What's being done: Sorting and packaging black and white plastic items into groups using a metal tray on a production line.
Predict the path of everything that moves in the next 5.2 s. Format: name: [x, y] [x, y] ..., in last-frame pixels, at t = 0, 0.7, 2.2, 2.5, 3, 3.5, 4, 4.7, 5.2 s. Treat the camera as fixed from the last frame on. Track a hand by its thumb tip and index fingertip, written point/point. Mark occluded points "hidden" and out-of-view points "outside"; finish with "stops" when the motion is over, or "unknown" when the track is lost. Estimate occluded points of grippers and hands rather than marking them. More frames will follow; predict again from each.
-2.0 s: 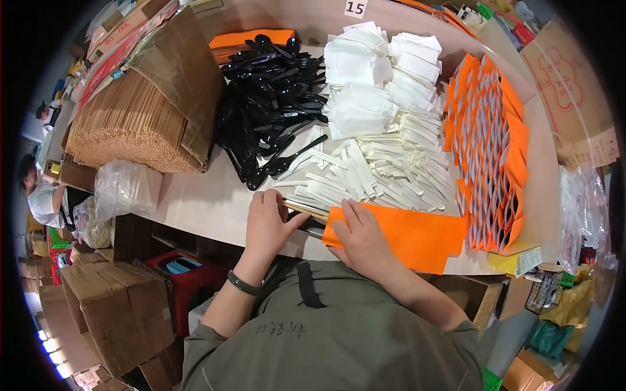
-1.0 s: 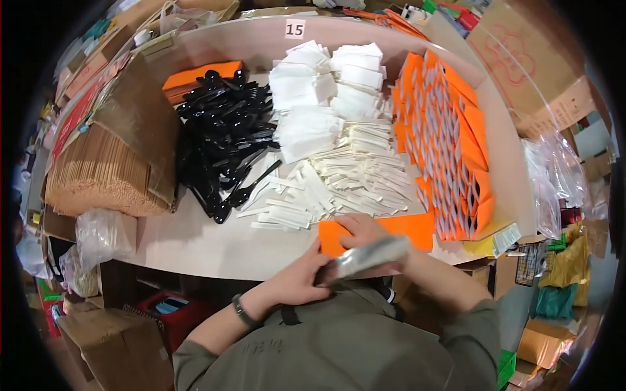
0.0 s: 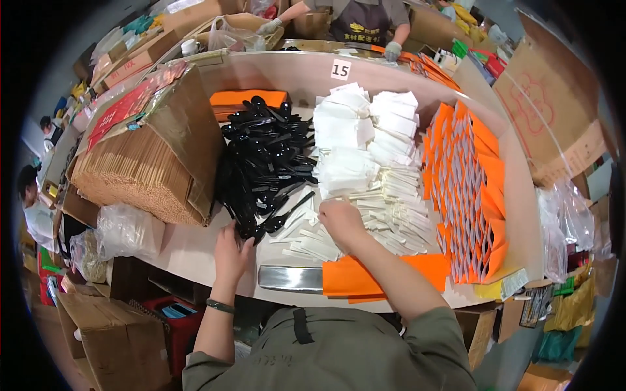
metal tray: [298, 279] [298, 279] [298, 279] [298, 279] [298, 279] [298, 279] [298, 279] [298, 279] [300, 265]
black plastic spoon: hidden [305, 210] [247, 247] [255, 249] [273, 255] [298, 271] [298, 271] [297, 278] hidden
stack of white napkins: hidden [347, 171] [314, 206] stops
white napkin: hidden hidden [320, 207] [318, 203] [283, 270] [313, 264] [313, 264] hidden hidden
left hand: [254, 240]/[241, 221] [297, 219]/[290, 204] [251, 257]/[248, 256] [254, 259]/[252, 254] [260, 264]/[260, 258] [246, 232]/[247, 225] [147, 147]/[145, 145] [285, 267]/[279, 262] [323, 287]/[318, 263]
right hand: [321, 218]/[326, 216] [318, 221]/[324, 221] [336, 208]/[340, 206] [338, 209]/[336, 204] [294, 280]/[296, 273] [323, 290]/[316, 278] [337, 293]/[329, 281] [324, 298]/[317, 281] [329, 294]/[330, 277]

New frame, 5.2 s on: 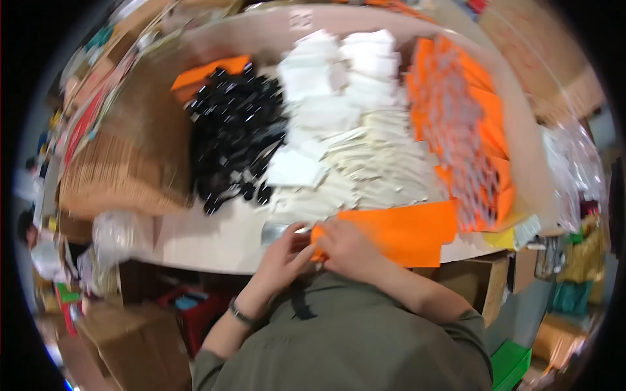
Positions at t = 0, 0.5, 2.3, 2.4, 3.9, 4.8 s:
metal tray: [284, 234] [297, 195] [280, 249] stops
orange paper sleeve: [383, 238] [511, 128] hidden hidden hidden hidden
white napkin: hidden hidden [300, 165] [302, 165] [285, 238] hidden
left hand: [314, 253]/[305, 227] [283, 250]/[272, 235] [230, 193]/[225, 189] [231, 192]/[226, 187] [133, 164]/[128, 166] [256, 244]/[253, 239]
right hand: [324, 259]/[320, 240] [433, 123]/[440, 109] [319, 173]/[325, 172] [314, 172]/[320, 170] [314, 261]/[303, 248] [320, 263]/[303, 248]

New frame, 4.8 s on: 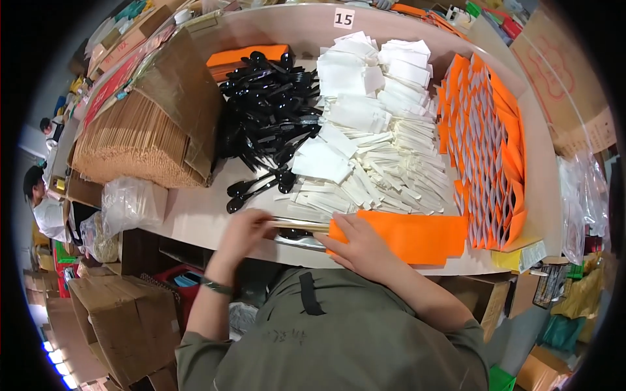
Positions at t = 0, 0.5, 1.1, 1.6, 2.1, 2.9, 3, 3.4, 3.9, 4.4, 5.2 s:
metal tray: [303, 236] [299, 222] [337, 215] [315, 215] [315, 235] [305, 230] stops
orange paper sleeve: [398, 239] [402, 239] [522, 161] hidden hidden hidden hidden hidden hidden hidden hidden
orange paper sleeve: hidden hidden [409, 234] [411, 232] [403, 231] [380, 231] [380, 231] [380, 231] [380, 231] [380, 231] [400, 231]
black plastic spoon: [249, 196] [249, 196] [249, 196] [249, 196] [249, 196] [254, 181] [253, 181] [258, 204] [317, 220] [303, 234] [303, 234]
white napkin: hidden hidden hidden hidden hidden [336, 155] [333, 157] [307, 231] [311, 228] [316, 225] hidden
left hand: [274, 227]/[271, 222] [335, 248]/[333, 222] [321, 263]/[318, 242] [297, 246]/[285, 228] [311, 255]/[315, 215] [261, 197]/[261, 191] [262, 199]/[258, 195] [247, 218]/[245, 214] [304, 234]/[306, 229] [155, 116]/[151, 118] [265, 228]/[262, 224]
right hand: [334, 256]/[321, 238] [338, 248]/[338, 234] [431, 209]/[436, 194] [350, 238]/[361, 239] [329, 236]/[335, 235] [343, 169]/[350, 168] [344, 170]/[351, 171] [327, 235]/[334, 234] [333, 249]/[322, 238] [338, 250]/[328, 236] [344, 250]/[329, 236]

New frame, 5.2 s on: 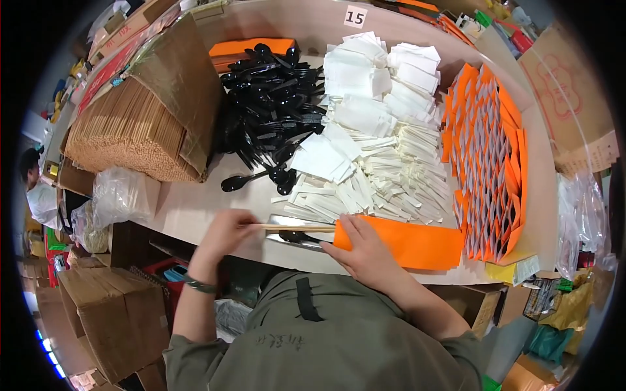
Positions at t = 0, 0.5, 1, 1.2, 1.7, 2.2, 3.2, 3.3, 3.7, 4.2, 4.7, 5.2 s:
metal tray: [303, 235] [293, 217] [331, 218] [339, 212] [324, 230] [312, 244] [301, 239] stops
orange paper sleeve: [401, 243] [401, 250] [481, 211] [524, 193] hidden hidden hidden hidden hidden hidden hidden hidden
orange paper sleeve: hidden hidden [434, 260] [434, 260] [414, 242] [404, 241] stops
black plastic spoon: [244, 180] [244, 180] [244, 180] [244, 180] [244, 180] [244, 180] [257, 187] [257, 195] [292, 225] [302, 241] stops
white napkin: hidden hidden hidden hidden hidden hidden [325, 165] [305, 220] [300, 240] [316, 231] [316, 231] hidden
left hand: [259, 229]/[257, 225] [320, 235]/[317, 219] [295, 226]/[293, 207] [314, 262]/[307, 241] [296, 261]/[289, 235] [304, 256]/[309, 225] [244, 200]/[243, 198] [243, 207]/[242, 205] [279, 232]/[277, 227] [182, 142]/[182, 139] [122, 102]/[121, 100] [259, 233]/[257, 230]
right hand: [340, 256]/[326, 242] [334, 254]/[336, 235] [380, 221]/[386, 210] [460, 193]/[470, 182] [350, 244]/[362, 239] [328, 228]/[337, 228] [335, 184]/[338, 182] [325, 226]/[327, 224] [312, 250]/[313, 237] [332, 256]/[322, 242] [340, 262]/[326, 248] [345, 257]/[330, 244]

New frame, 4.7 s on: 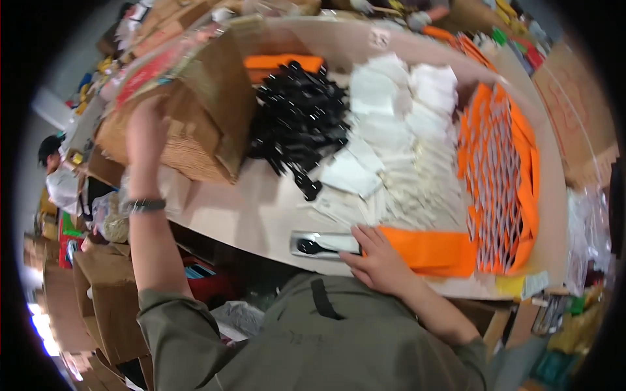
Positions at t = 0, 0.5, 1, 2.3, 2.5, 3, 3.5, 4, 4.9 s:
metal tray: [328, 245] [328, 245] [328, 245] [328, 245] [316, 234] [344, 204] [337, 230] [333, 252] [323, 247]
orange paper sleeve: [423, 251] [420, 254] [414, 257] [406, 256] [411, 258] [539, 208] hidden hidden hidden
orange paper sleeve: hidden hidden hidden hidden hidden [428, 253] [424, 252] [414, 253] [414, 253]
wooden chopsticks: hidden [320, 243] [322, 236] [330, 232] hidden hidden hidden hidden hidden
left hand: [164, 103]/[163, 102] [283, 238]/[281, 235] [289, 229]/[287, 227] [322, 240]/[315, 224] [348, 258]/[348, 235] [316, 245]/[308, 236] [313, 256]/[306, 236] [329, 267]/[337, 231] [313, 171]/[312, 169]
right hand: [356, 270]/[344, 255] [361, 265]/[348, 252] [352, 267]/[353, 239] [347, 262]/[352, 244] [352, 261]/[352, 245] [487, 188]/[498, 180] [368, 250]/[381, 250] [345, 238]/[354, 240] [369, 181]/[371, 181]

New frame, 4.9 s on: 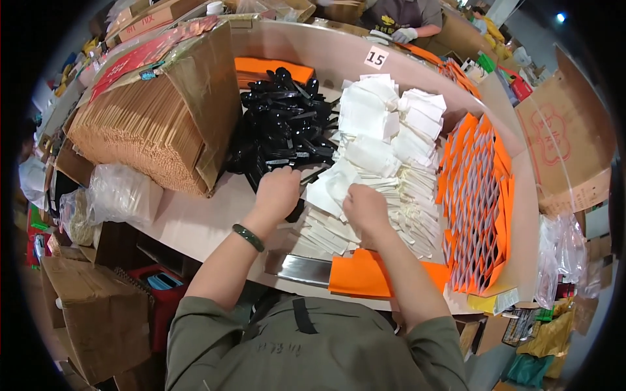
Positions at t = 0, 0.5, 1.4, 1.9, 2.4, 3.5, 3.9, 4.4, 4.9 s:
metal tray: [305, 270] [305, 270] [305, 270] [305, 270] [305, 270] [378, 287] [322, 248] [320, 257] [312, 267]
orange paper sleeve: [379, 275] [379, 275] [379, 275] [379, 275] [380, 283] [499, 244] stops
orange paper sleeve: hidden hidden hidden hidden hidden [419, 275] [402, 274] [390, 271] [390, 274]
black plastic spoon: [308, 178] [265, 236] [293, 265] [293, 265] [293, 259] hidden hidden hidden hidden
wooden chopsticks: hidden hidden hidden [150, 182] [305, 256] hidden hidden hidden hidden
white napkin: [335, 189] [296, 266] [308, 260] [308, 260] hidden hidden hidden hidden hidden
left hand: [293, 186]/[293, 184] [256, 247]/[255, 241] [175, 121]/[169, 124] [162, 221]/[167, 219] [299, 261]/[290, 245] [335, 309]/[346, 286] [300, 279]/[297, 255] [285, 277]/[293, 243] [300, 256]/[305, 233]
right hand: [349, 199]/[351, 199] [309, 273]/[314, 266] [323, 285]/[317, 273] [336, 287]/[325, 274] [323, 289]/[324, 269] [373, 287]/[375, 258] [344, 271]/[355, 273] [325, 274]/[332, 275] [339, 240]/[344, 240]

